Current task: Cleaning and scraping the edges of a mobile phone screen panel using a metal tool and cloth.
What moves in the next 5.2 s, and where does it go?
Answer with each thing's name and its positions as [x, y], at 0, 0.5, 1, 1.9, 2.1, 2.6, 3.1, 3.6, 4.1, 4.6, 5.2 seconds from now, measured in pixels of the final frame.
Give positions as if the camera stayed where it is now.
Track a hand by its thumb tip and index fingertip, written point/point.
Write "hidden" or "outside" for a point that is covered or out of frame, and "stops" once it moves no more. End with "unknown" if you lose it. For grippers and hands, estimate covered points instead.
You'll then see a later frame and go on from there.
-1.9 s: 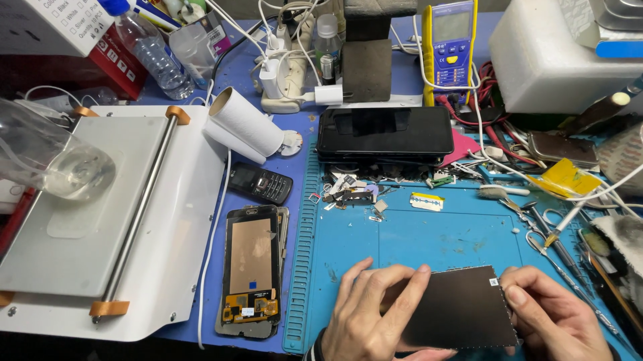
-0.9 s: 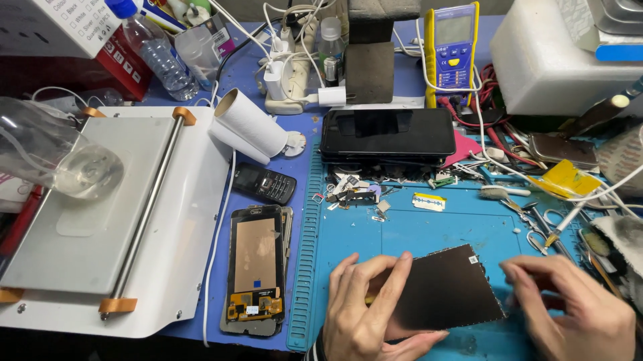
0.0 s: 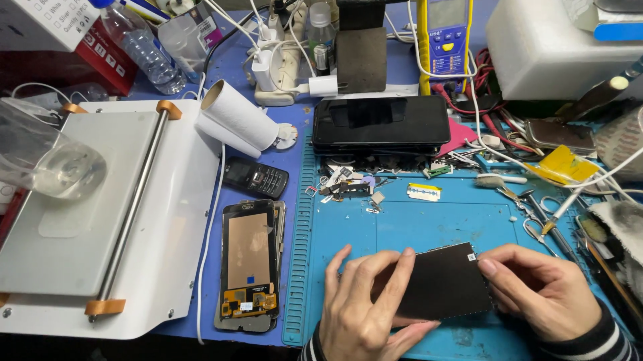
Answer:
black phone screen panel: [432, 285] [433, 284] [432, 283] [431, 280] [418, 272] [422, 274] [421, 274] [429, 282] stops
left hand: [440, 320]/[415, 257] [441, 320]/[413, 255] [438, 316]/[411, 255] [439, 311]/[409, 253] [424, 303]/[385, 246] [431, 308]/[397, 245] [432, 307]/[396, 245] [436, 319]/[408, 254] [438, 315]/[407, 253] stops
right hand: [490, 269]/[477, 271] [489, 280]/[482, 274] [486, 273]/[477, 271] [486, 262]/[475, 263] [513, 250]/[502, 253] [477, 260]/[478, 248] [471, 271]/[471, 255] [483, 273]/[476, 269] [487, 272]/[473, 272] [481, 265]/[472, 269] [483, 260]/[472, 264]

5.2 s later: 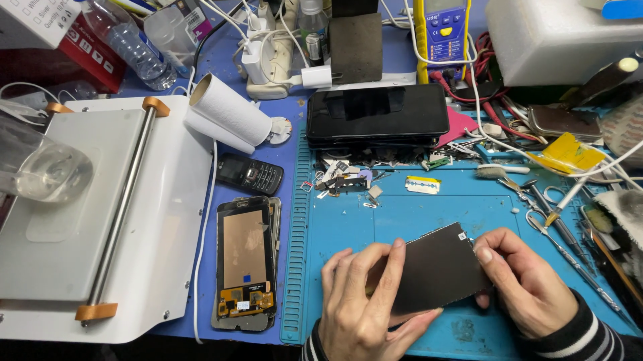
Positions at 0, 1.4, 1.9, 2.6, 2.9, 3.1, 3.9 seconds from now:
right hand: [484, 253]/[473, 256] [494, 253]/[490, 237] [504, 259]/[487, 246] [488, 268]/[480, 262] [489, 265]/[477, 268] [481, 263]/[475, 266] [478, 268]/[477, 266]

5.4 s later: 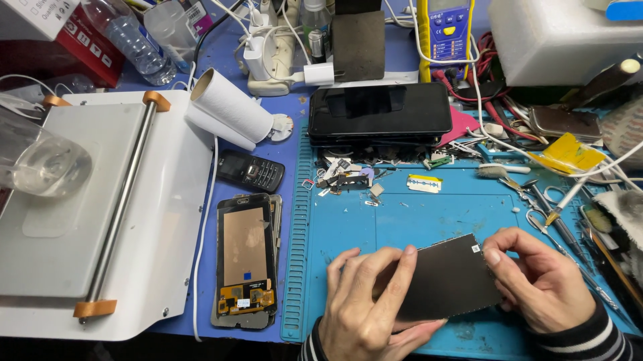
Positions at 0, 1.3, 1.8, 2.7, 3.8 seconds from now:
left hand: [444, 318]/[416, 254] [446, 315]/[412, 247] [446, 307]/[412, 246] [445, 318]/[413, 253] [441, 310]/[401, 248]
right hand: [489, 255]/[484, 257] [492, 258]/[479, 249] [481, 253]/[474, 253] [486, 260]/[478, 262] [482, 253]/[487, 243]

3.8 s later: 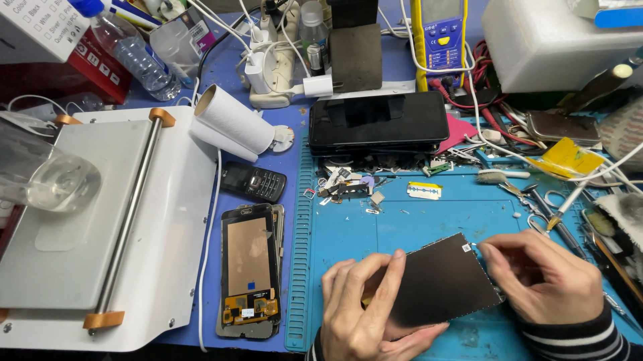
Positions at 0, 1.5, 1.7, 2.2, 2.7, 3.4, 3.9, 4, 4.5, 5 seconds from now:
black phone screen panel: [435, 284] [442, 293] [442, 292] [445, 294] [449, 291] [447, 287] [442, 285] [444, 291] [443, 297] [445, 297]
left hand: [446, 319]/[404, 256] [449, 330]/[417, 265] [449, 329]/[416, 264] [453, 331]/[418, 262] [458, 329]/[423, 261] [455, 323]/[418, 259] [453, 324]/[415, 260] [453, 327]/[415, 263] [451, 334]/[418, 269] [451, 336]/[420, 270]
right hand: [486, 259]/[490, 249] [493, 265]/[481, 267] [491, 263]/[477, 264] [488, 263]/[476, 264] [493, 268]/[485, 270] [525, 250]/[520, 252] [497, 260]/[483, 241] [509, 256]/[487, 235] [488, 264]/[479, 267] [490, 262]/[483, 268]

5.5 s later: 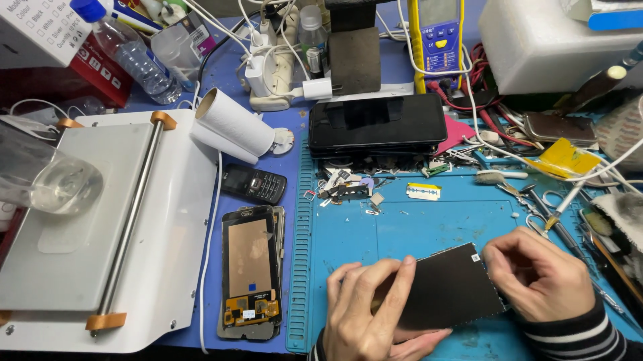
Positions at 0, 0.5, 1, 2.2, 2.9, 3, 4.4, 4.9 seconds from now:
black phone screen panel: [442, 290] [438, 286] [438, 286] [446, 293] [446, 294] [446, 293] [443, 292] [407, 272]
left hand: [449, 323]/[416, 261] [449, 322]/[412, 260] [449, 322]/[412, 262] [453, 332]/[419, 266] [454, 332]/[421, 268] [451, 331]/[420, 268] [454, 332]/[416, 264] [430, 308]/[369, 241]
right hand: [487, 260]/[492, 263] [481, 276]/[498, 278] [482, 258]/[486, 237] [497, 258]/[483, 263] [493, 259]/[482, 262] [494, 261]/[482, 263] [506, 252]/[494, 256] [605, 244]/outside

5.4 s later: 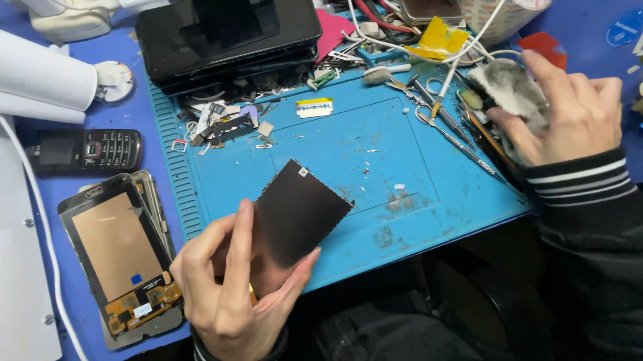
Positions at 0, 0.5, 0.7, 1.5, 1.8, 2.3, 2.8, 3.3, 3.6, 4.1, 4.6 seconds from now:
black phone screen panel: [291, 221] [284, 220] [282, 221] [272, 222] [278, 223] [292, 222] [335, 216] [337, 213] [337, 219] [329, 212] [321, 210]
dirty grey-white cloth: [514, 95] [512, 122] [362, 130] [316, 163] [521, 314] [554, 281] [544, 195] [531, 84] stops
left hand: [309, 247]/[248, 208] [303, 242]/[238, 204] [305, 247]/[233, 206] [301, 244]/[224, 207] [310, 248]/[230, 210] [313, 246]/[249, 206] [348, 255]/[310, 189] [347, 246]/[333, 192] [345, 242]/[345, 205] [345, 252]/[326, 186] [341, 255]/[318, 184]
right hand: [495, 107]/[532, 50] [543, 117]/[529, 71] [400, 129]/[363, 113] [360, 162]/[323, 160] [427, 188]/[385, 181] [440, 156]/[429, 146] unknown

